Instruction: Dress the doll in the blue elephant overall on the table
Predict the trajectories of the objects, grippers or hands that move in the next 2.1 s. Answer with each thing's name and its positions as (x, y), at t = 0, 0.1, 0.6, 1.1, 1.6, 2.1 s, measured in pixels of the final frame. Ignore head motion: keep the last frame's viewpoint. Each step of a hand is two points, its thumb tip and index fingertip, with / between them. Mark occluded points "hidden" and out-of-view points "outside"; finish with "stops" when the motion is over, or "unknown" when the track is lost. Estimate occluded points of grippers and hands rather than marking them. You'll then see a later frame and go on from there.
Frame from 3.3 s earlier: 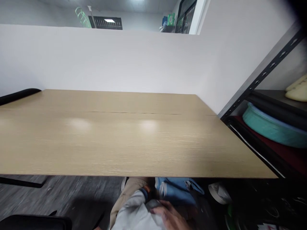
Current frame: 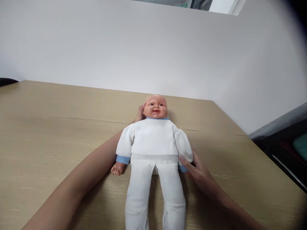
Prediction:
baby doll in white outfit: (154, 157) (153, 154) (153, 151) stops
left hand: (143, 102)/(157, 104) (142, 100)/(156, 102) (149, 102)/(160, 109) stops
right hand: (179, 152)/(177, 145) (177, 155)/(177, 146) (176, 159)/(177, 151) stops

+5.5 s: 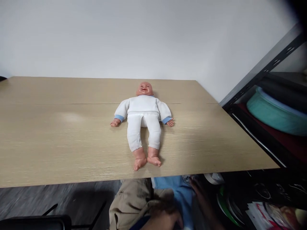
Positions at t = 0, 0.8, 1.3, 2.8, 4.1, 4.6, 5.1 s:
blue elephant overall: (175, 193) (167, 209) (158, 145) (140, 123) (145, 122) stops
left hand: outside/(179, 222) (177, 221)/(177, 175) (158, 121)/(157, 119) (149, 98)/(148, 97) (136, 102)/(136, 100) (125, 114)/(122, 114) (133, 116)/(134, 121)
right hand: (190, 185)/(185, 184) (188, 211)/(184, 187) (173, 146)/(187, 85) (147, 123)/(140, 115) unknown

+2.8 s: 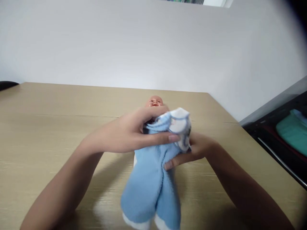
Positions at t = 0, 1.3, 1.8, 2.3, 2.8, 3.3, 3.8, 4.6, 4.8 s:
blue elephant overall: (156, 166) (161, 161) (165, 161) (171, 176) (171, 210) (162, 184) (157, 169) (156, 189) (157, 189)
left hand: (174, 141)/(171, 135) (153, 138)/(151, 132) (139, 162)/(135, 161) (156, 183)/(156, 189) outside/(147, 227) (152, 187)/(149, 176) (147, 158)/(148, 151) (139, 185)/(136, 182) (141, 182)/(137, 179)

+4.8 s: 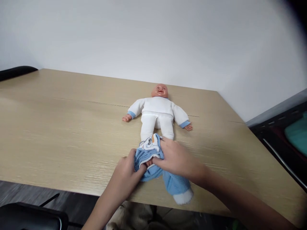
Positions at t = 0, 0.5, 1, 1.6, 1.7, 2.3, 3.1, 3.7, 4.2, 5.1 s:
blue elephant overall: (158, 169) (160, 161) (159, 147) (167, 153) (166, 152) (170, 151) (170, 152) (173, 151) (170, 152) (171, 143)
left hand: (144, 162)/(141, 160) (143, 158)/(142, 147) (140, 144)/(142, 133) (166, 138)/(163, 130) (170, 140)/(165, 134) (179, 138)/(176, 135) (173, 150)/(168, 147) (172, 149)/(174, 147) (155, 163)/(167, 155) (165, 146)/(170, 143)
right hand: (152, 156)/(154, 154) (157, 159)/(154, 154) (157, 151)/(153, 137) (173, 144)/(169, 131) (173, 146)/(169, 134) (183, 134)/(179, 130) (184, 143)/(181, 139) (185, 141)/(176, 142) (187, 157)/(169, 141) unknown

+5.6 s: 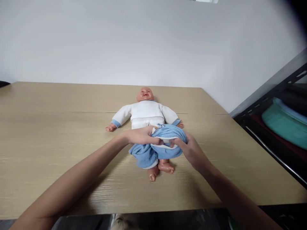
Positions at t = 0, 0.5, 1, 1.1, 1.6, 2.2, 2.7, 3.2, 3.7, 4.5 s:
blue elephant overall: (158, 146) (158, 163) (159, 165) (159, 164) (161, 159) (159, 158) (154, 154) (154, 149) (153, 149) (151, 144)
left hand: (162, 145)/(161, 144) (155, 163)/(157, 155) (161, 164)/(160, 156) (161, 163)/(162, 155) (161, 163)/(165, 160) (160, 170)/(158, 152) (141, 154)/(141, 145) (139, 145)/(138, 140) (136, 134)/(139, 132) (137, 120)/(135, 123)
right hand: (170, 140)/(171, 142) (170, 169)/(171, 166) (176, 168)/(173, 161) (176, 167)/(173, 162) (176, 163)/(179, 152) (174, 164)/(172, 156) (174, 150)/(174, 147) (168, 135)/(163, 131) (167, 135)/(162, 129) (160, 124)/(163, 126)

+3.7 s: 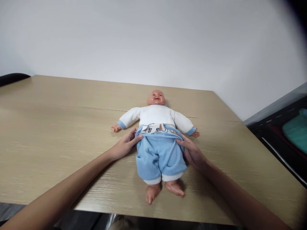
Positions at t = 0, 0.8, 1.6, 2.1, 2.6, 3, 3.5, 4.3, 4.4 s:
blue elephant overall: (160, 152) (158, 147) (159, 145) (158, 143) (156, 145) stops
left hand: (144, 135)/(146, 133) (146, 121)/(143, 124) (141, 128)/(142, 128) (139, 126)/(140, 127) unknown
right hand: (175, 139)/(170, 132) (169, 127)/(172, 129) (174, 122)/(170, 124) (176, 128)/(170, 125) (177, 128)/(172, 125) (167, 120)/(169, 121) (174, 127)/(172, 130) (176, 122)/(173, 123) (177, 122)/(173, 123)

